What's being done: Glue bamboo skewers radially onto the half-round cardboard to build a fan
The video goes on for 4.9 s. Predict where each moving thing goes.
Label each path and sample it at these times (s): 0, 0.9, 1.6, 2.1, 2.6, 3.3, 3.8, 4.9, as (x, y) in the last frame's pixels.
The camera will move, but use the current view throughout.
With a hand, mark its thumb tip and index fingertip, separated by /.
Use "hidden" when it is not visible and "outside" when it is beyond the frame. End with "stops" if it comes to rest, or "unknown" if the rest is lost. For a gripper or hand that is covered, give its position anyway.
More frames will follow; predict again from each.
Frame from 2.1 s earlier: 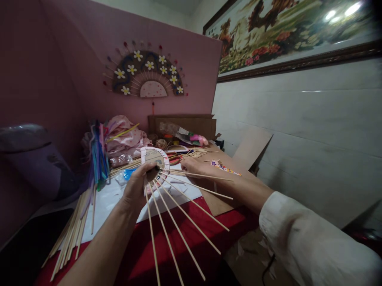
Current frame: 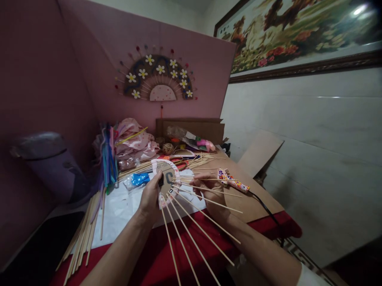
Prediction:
half-round cardboard with skewer ribs: (167, 179) (165, 174) (165, 173) (165, 175) (164, 174) (161, 173) stops
left hand: (164, 172)/(171, 172) (174, 178)/(172, 174) (173, 181)/(171, 174) (172, 183)/(170, 175) (172, 181)/(171, 175) (167, 180)/(166, 174) stops

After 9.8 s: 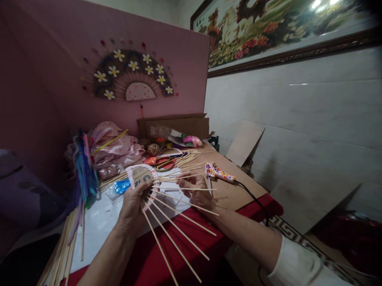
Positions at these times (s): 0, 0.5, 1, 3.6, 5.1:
right hand: (178, 181)/(179, 178) (180, 176)/(178, 174) (177, 182)/(179, 179) (183, 178)/(185, 170) (182, 176)/(179, 176)

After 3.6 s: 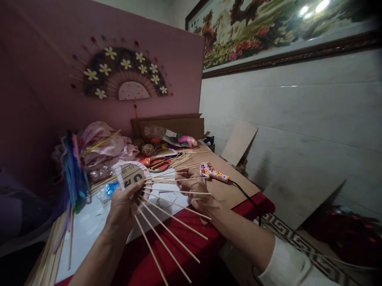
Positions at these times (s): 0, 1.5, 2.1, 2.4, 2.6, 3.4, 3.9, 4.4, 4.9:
half-round cardboard with skewer ribs: (133, 176) (137, 178) (137, 178) (136, 178) (135, 179) (136, 182) stops
right hand: (177, 179)/(179, 171) (176, 177)/(173, 177) (177, 177)/(173, 177) (173, 181)/(173, 174) (171, 184)/(171, 178) (174, 185)/(171, 176) (172, 182)/(169, 181) stops

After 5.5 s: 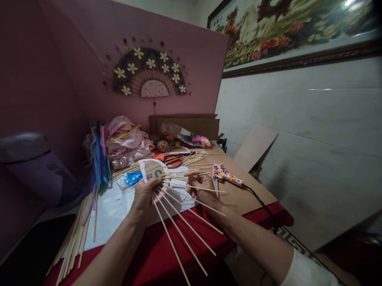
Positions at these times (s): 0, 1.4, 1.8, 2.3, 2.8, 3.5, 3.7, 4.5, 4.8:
left hand: (163, 179)/(161, 174) (163, 178)/(161, 172) (162, 177)/(161, 173) (151, 170)/(155, 165) (152, 170)/(157, 167) (161, 176)/(158, 172) stops

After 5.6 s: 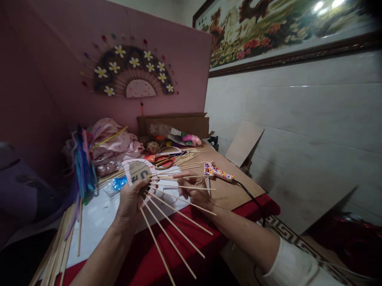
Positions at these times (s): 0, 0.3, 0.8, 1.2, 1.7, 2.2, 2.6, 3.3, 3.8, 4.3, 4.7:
half-round cardboard with skewer ribs: (140, 174) (140, 173) (140, 173) (139, 174) (137, 171) (138, 172) (139, 172) (156, 178) (163, 181) stops
floral-patterned hot glue gun: (217, 172) (217, 172) (217, 172) (217, 172) (217, 172) (217, 172) (213, 170) (218, 158) (187, 175) (183, 176) (184, 177)
left hand: (150, 181)/(148, 176) (150, 181)/(149, 175) (149, 181)/(148, 175) (149, 180)/(148, 174) (144, 176)/(145, 173) (146, 175)/(146, 172) (138, 172)/(142, 168) (153, 176)/(160, 176) (160, 178)/(167, 177) (163, 179)/(169, 180) (162, 179)/(169, 181)
right hand: (178, 179)/(172, 177) (177, 180)/(172, 179) (175, 182)/(172, 179) (175, 181)/(171, 181) (181, 173)/(178, 175) (189, 168)/(185, 169) (218, 174)/(213, 167) (216, 171)/(214, 172) (189, 191)/(206, 190) (183, 192)/(198, 192) (183, 190)/(201, 189)

